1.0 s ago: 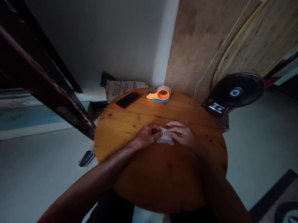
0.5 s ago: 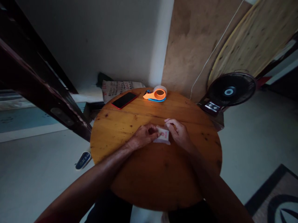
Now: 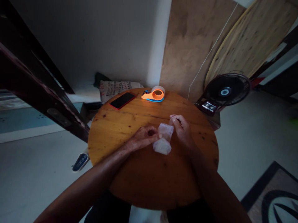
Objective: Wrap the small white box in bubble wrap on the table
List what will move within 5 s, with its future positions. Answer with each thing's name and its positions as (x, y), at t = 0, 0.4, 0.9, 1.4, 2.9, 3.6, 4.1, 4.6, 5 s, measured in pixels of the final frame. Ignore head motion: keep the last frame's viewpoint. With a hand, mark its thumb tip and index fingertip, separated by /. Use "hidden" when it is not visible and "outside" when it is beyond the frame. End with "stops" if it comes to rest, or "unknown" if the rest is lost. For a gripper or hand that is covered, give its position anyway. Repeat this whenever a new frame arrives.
small white box with red logo: (162, 146) (160, 151) (160, 150) (161, 146) (159, 136) stops
bubble wrap sheet: (164, 139) (163, 142) (161, 142) (161, 138) (161, 129) (160, 129) stops
left hand: (161, 136)/(158, 136) (162, 139)/(160, 141) (161, 139)/(162, 134) (161, 135)/(162, 128) (149, 124)/(147, 125) (151, 122)/(147, 118) (157, 136)/(161, 123) (159, 136)/(160, 126) (155, 134)/(155, 130)
right hand: (174, 119)/(172, 119) (179, 117)/(175, 118) (178, 118)/(177, 120) (168, 129)/(166, 131) (177, 124)/(176, 126) (176, 124)/(174, 121) (168, 127)/(164, 124) (166, 128)/(160, 126) (162, 132)/(161, 132)

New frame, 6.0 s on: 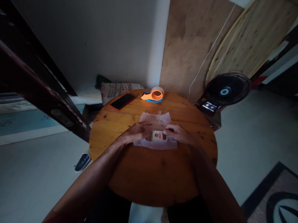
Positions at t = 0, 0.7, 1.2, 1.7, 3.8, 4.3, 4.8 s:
small white box with red logo: (157, 136) (157, 137) (159, 134) (163, 127) (186, 119) stops
left hand: (149, 137)/(153, 126) (153, 136)/(156, 126) (151, 141)/(157, 121) (152, 140)/(156, 120) (154, 141)/(160, 136) (147, 139)/(155, 131) unknown
right hand: (163, 132)/(166, 136) (160, 143)/(157, 135) (161, 140)/(158, 133) (166, 131)/(163, 124) (161, 132)/(157, 129) (170, 127)/(168, 129) (171, 129)/(170, 131)

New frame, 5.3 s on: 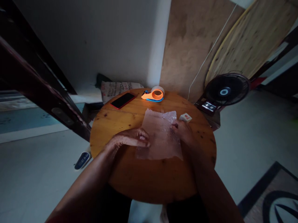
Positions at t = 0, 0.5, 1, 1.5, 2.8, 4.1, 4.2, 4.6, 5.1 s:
bubble wrap sheet: (159, 135) (159, 135) (157, 134) (152, 133) (151, 133) (145, 130) (145, 130) (147, 131) (150, 129)
right hand: (174, 126)/(172, 127) (171, 127)/(170, 123) (173, 126)/(173, 125) (166, 129)/(164, 130) (166, 127)/(161, 125) (158, 131)/(152, 127) (159, 129)/(154, 127) (159, 132)/(156, 130) (161, 135)/(160, 133)

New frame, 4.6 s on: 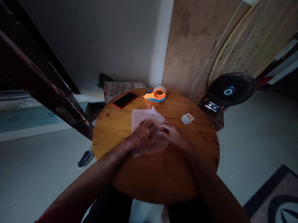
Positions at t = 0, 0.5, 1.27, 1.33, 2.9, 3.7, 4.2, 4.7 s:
small white box with red logo: (188, 119) (188, 119) (188, 119) (188, 119) (156, 131) (160, 131) stops
bubble wrap sheet: (149, 131) (152, 129) (154, 134) (154, 134) (150, 136) (152, 137) stops
left hand: (156, 141)/(160, 128) (149, 130)/(149, 126) (153, 140)/(158, 135) (153, 140)/(159, 135) (158, 150)/(168, 134) (150, 131)/(153, 131) (149, 132)/(153, 131) (154, 135)/(159, 123)
right hand: (161, 132)/(157, 130) (163, 135)/(162, 133) (168, 130)/(168, 131) (168, 130)/(168, 131) (159, 134)/(157, 121) (162, 137)/(158, 126) (161, 137)/(158, 127) (162, 137)/(158, 124)

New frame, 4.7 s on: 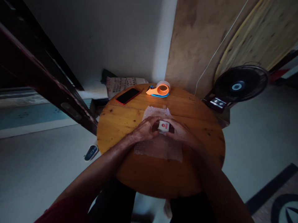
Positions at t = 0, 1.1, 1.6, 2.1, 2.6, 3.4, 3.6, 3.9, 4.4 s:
small white box with red logo: (163, 127) (162, 127) (162, 128) (162, 127) (160, 127) (160, 127) (160, 127) (161, 128) (160, 132)
bubble wrap sheet: (157, 134) (157, 134) (157, 134) (155, 127) (157, 123) (160, 125) (159, 125) (158, 126) (153, 131)
left hand: (158, 132)/(163, 120) (157, 132)/(163, 126) (157, 132)/(163, 126) (158, 131)/(164, 126) (158, 127)/(160, 121) (157, 122)/(156, 128) unknown
right hand: (165, 134)/(161, 121) (166, 131)/(166, 126) (166, 160)/(163, 145) (167, 141)/(164, 141) (170, 128)/(169, 130) (176, 120)/(169, 127) (180, 117)/(175, 133) (169, 129)/(167, 123) (163, 137)/(161, 128)

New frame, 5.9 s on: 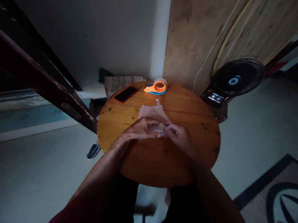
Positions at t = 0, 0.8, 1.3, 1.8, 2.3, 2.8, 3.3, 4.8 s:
small white box with red logo: (158, 129) (158, 129) (158, 129) (157, 129) (154, 130) (156, 131) (158, 132) (168, 134)
bubble wrap sheet: (155, 123) (157, 123) (157, 122) (155, 121) (155, 121) (155, 122) (159, 122) (166, 124)
left hand: (159, 136)/(162, 126) (156, 127)/(153, 129) (156, 128)/(154, 128) (157, 128)/(157, 124) (147, 126)/(147, 127) (146, 128)/(139, 124) unknown
right hand: (166, 128)/(165, 133) (165, 129)/(165, 130) (165, 128)/(167, 129) (161, 134)/(159, 129) (159, 134)/(156, 128) (159, 133)/(156, 127) (159, 134)/(156, 128) (172, 129)/(172, 132)

